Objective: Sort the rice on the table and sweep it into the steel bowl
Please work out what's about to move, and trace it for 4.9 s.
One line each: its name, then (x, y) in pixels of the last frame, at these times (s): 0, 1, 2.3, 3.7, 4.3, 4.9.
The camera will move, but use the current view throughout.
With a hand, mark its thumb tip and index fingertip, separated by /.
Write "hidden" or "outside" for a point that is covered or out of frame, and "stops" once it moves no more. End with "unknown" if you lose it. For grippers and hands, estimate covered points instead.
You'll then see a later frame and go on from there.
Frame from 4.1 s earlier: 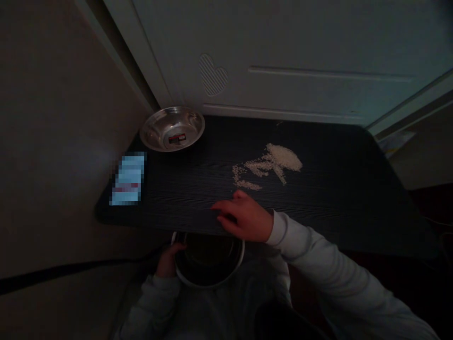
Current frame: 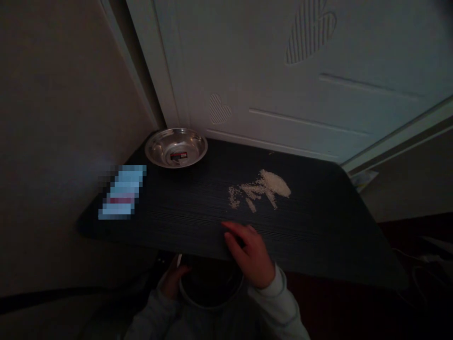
small clear plastic scraper: hidden hidden (269, 177) (266, 183) (263, 187) (256, 188)
pile of white rice: (263, 188) (263, 188) (257, 187) (254, 189) (253, 192) (248, 193)
left hand: (192, 264)/(193, 259) (190, 262)/(190, 269) (193, 262)/(187, 268) (191, 261)/(188, 265) stops
right hand: (234, 233)/(227, 222) (221, 248)/(212, 239) (278, 174)/(272, 170) (278, 182)/(270, 177) (276, 183)/(270, 179) (270, 186)/(263, 182)

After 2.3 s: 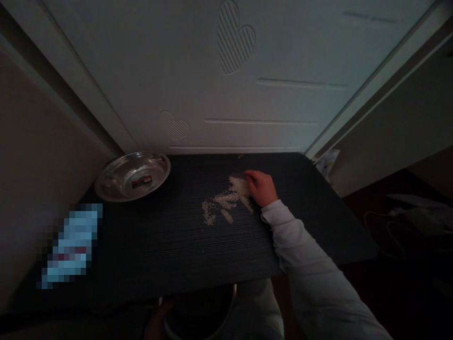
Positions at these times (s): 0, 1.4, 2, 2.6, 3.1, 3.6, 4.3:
small clear plastic scraper: (241, 183) (237, 190) (235, 195) (229, 198) (227, 200) (221, 206) (222, 221)
pile of white rice: (231, 195) (228, 200) (227, 204) (222, 206) (222, 205) (224, 204) (230, 201)
left hand: (178, 299)/(173, 308) (176, 298)/(173, 304) (176, 298)/(173, 306) (177, 297)/(174, 303) (177, 295)/(173, 301) (177, 297)/(176, 299) (179, 298)/(177, 296)
right hand: (248, 178)/(242, 175) (248, 187)/(241, 184) (246, 189)/(240, 185) (241, 193)/(234, 190) (238, 197)/(231, 195) (236, 202)/(229, 201) (235, 221)/(227, 218)

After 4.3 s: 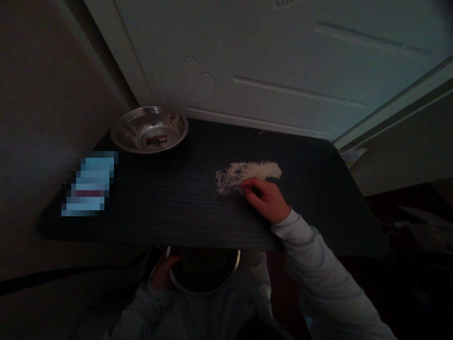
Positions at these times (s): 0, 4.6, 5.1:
steel bowl of green mung beans: (203, 268) (223, 277) (225, 278)
small clear plastic scraper: (234, 191) (239, 196) (237, 215)
left hand: (183, 252)/(181, 250) (202, 258)/(203, 252) (202, 258)/(205, 251)
right hand: (248, 193)/(241, 189) (251, 203)/(247, 199) (247, 228)/(248, 224)

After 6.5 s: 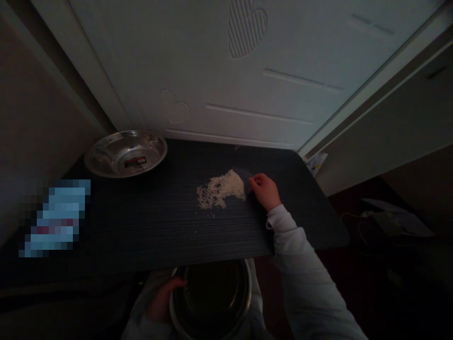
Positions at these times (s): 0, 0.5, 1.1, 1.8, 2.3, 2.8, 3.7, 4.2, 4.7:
steel bowl of green mung beans: (211, 295) (209, 295) (205, 297) (204, 327) outside (201, 236) (287, 160) stops
small clear plastic scraper: (243, 180) (240, 176) (230, 180) (255, 190) hidden hidden hidden hidden hidden
left hand: (189, 280)/(191, 281) (188, 281)/(189, 283) (184, 283)/(186, 286) (179, 296)/(182, 301) (203, 319)/(208, 336) (170, 227)/(176, 218) (108, 190)/(98, 188) (125, 166)/(106, 163) unknown
right hand: (250, 179)/(251, 183) (249, 173)/(249, 176) (233, 175)/(234, 177) (270, 193)/(268, 190) unknown

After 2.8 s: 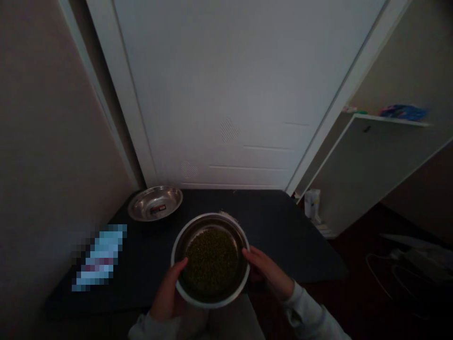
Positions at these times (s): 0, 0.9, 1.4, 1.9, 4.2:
steel bowl with a sticker: (155, 204) (155, 204) (155, 204) hidden (188, 210)
steel bowl of green mung beans: (211, 261) (275, 198) stops
left hand: (187, 257)/(191, 251) (144, 229)/(139, 228) (155, 211)/(143, 210) unknown
right hand: (243, 249)/(242, 260) (285, 209)/(287, 213) (268, 209)/(268, 223) (253, 198)/(251, 209) (235, 202)/(230, 210)

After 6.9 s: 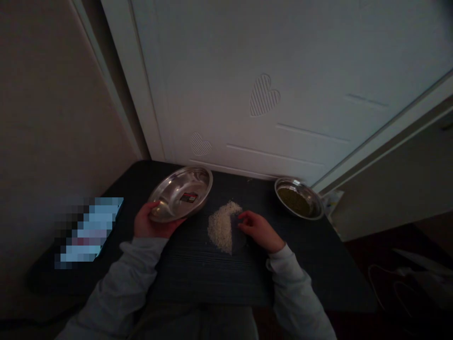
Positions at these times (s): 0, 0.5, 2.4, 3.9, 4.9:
steel bowl with a sticker: (180, 195) (180, 194) outside (207, 335) outside
small clear plastic scraper: (236, 231) (252, 212) (256, 218) (231, 247) (215, 273)
pile of white rice: (222, 227) (222, 226) (222, 226) (218, 234) (216, 239)
left hand: (162, 202)/(167, 192) (162, 202)/(169, 190) (97, 334)/outside (184, 324)/(188, 319) (181, 328)/(193, 316)
right hand: (239, 226)/(237, 220) (257, 206)/(256, 203) (262, 213)/(257, 206) (234, 250)/(234, 239) (219, 282)/(214, 268)

